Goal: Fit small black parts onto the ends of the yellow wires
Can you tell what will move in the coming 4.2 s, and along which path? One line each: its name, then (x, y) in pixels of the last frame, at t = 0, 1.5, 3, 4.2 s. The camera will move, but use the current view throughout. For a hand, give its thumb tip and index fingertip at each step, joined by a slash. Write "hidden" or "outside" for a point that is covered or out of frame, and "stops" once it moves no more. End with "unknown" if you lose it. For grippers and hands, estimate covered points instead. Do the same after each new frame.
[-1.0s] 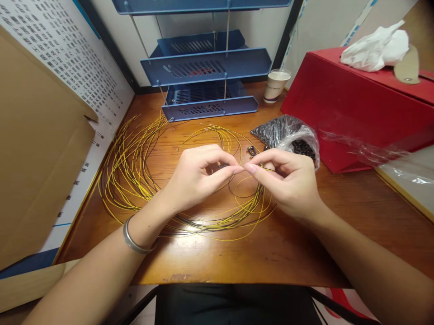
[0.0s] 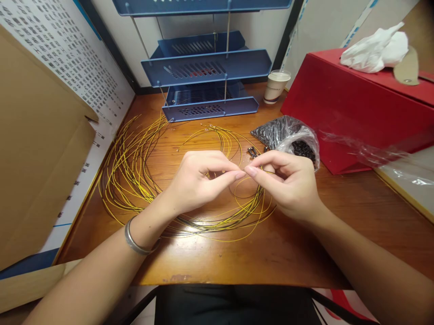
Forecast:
small black sleeve: (239, 172) (223, 171) (218, 164) (220, 165)
left hand: (245, 175)/(242, 179) (242, 174)/(240, 182) (243, 169)/(232, 177) (246, 167)/(237, 180)

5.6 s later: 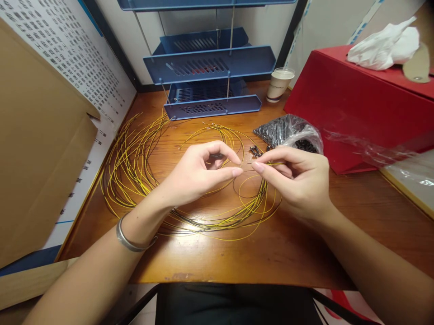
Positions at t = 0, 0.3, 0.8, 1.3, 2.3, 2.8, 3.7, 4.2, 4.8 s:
small black sleeve: (216, 158) (219, 159) (233, 163) (233, 163) (236, 166) stops
left hand: (247, 171)/(238, 168) (236, 156)/(245, 155) (244, 169)/(239, 164) (244, 169)/(240, 164) (244, 172)/(244, 169) stops

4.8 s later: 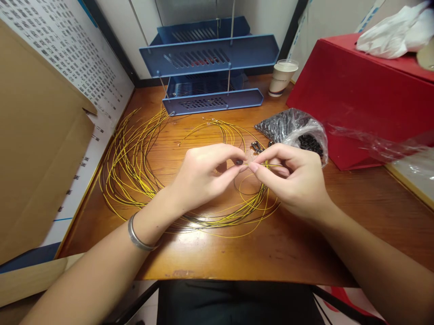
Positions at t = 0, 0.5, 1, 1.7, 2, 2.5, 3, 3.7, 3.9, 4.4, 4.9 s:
thin yellow wire: (250, 163) (251, 163) (251, 164) (252, 167) (252, 168) (252, 169) (250, 167) (249, 166) (249, 165) (246, 156) (246, 153)
left hand: (245, 167)/(246, 165) (245, 167)/(247, 165) (248, 170)/(245, 166) (246, 171)/(244, 166) (247, 172)/(243, 166) (247, 172)/(243, 171) (246, 171)/(245, 170) (247, 172)/(243, 168) (245, 173)/(241, 168) (240, 161)/(237, 155) (242, 160)/(238, 154)
right hand: (254, 165)/(252, 169) (253, 166)/(253, 169) (254, 166)/(254, 170) (253, 169)/(257, 174) (253, 171)/(258, 176) (254, 172)/(258, 177) (251, 169)/(252, 169) (252, 169)/(257, 175) (250, 168)/(251, 175) (247, 163)/(238, 147) (250, 153)/(248, 154)

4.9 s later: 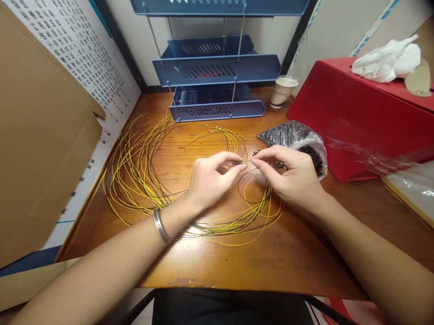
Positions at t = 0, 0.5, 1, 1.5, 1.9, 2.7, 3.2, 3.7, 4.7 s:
small black sleeve: (240, 163) (246, 164) (246, 165) (244, 163) (248, 167) (245, 165) (248, 166) (251, 167) (245, 162)
thin yellow wire: (250, 162) (252, 163) (253, 165) (253, 163) (253, 168) (254, 168) (255, 169) (257, 169) (252, 165)
left hand: (247, 168)/(243, 162) (247, 172)/(248, 164) (246, 172)/(247, 166) (243, 167)/(243, 163) (246, 172)/(248, 166) (244, 169)/(245, 165) (245, 171)/(248, 166) (247, 174)/(251, 168) (243, 167)/(244, 162)
right hand: (254, 162)/(252, 163) (254, 164)/(254, 165) (255, 168)/(255, 170) (257, 167)/(255, 167) (256, 170)/(254, 167) (261, 169)/(261, 176) (258, 173)/(260, 175) (260, 171)/(262, 177) (256, 169)/(254, 168)

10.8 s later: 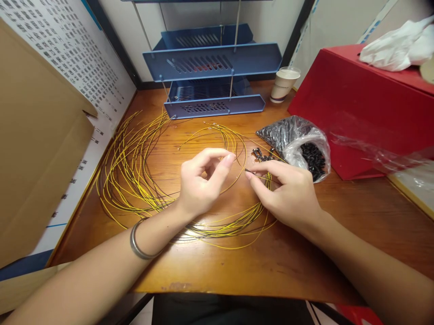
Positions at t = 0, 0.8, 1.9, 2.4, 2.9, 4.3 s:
small black sleeve: (250, 171) (247, 175) (246, 182) (249, 182) (248, 185) (247, 188)
left hand: (234, 159)/(233, 161) (233, 157)/(231, 166) (240, 160)/(235, 179) (247, 171)/(239, 183) (236, 153)/(235, 182) (246, 182)/(233, 208)
right hand: (251, 174)/(250, 174) (249, 177)/(249, 176) (248, 186)/(248, 189) (250, 185)/(250, 187) (249, 188)/(252, 192) (247, 190)/(249, 196)

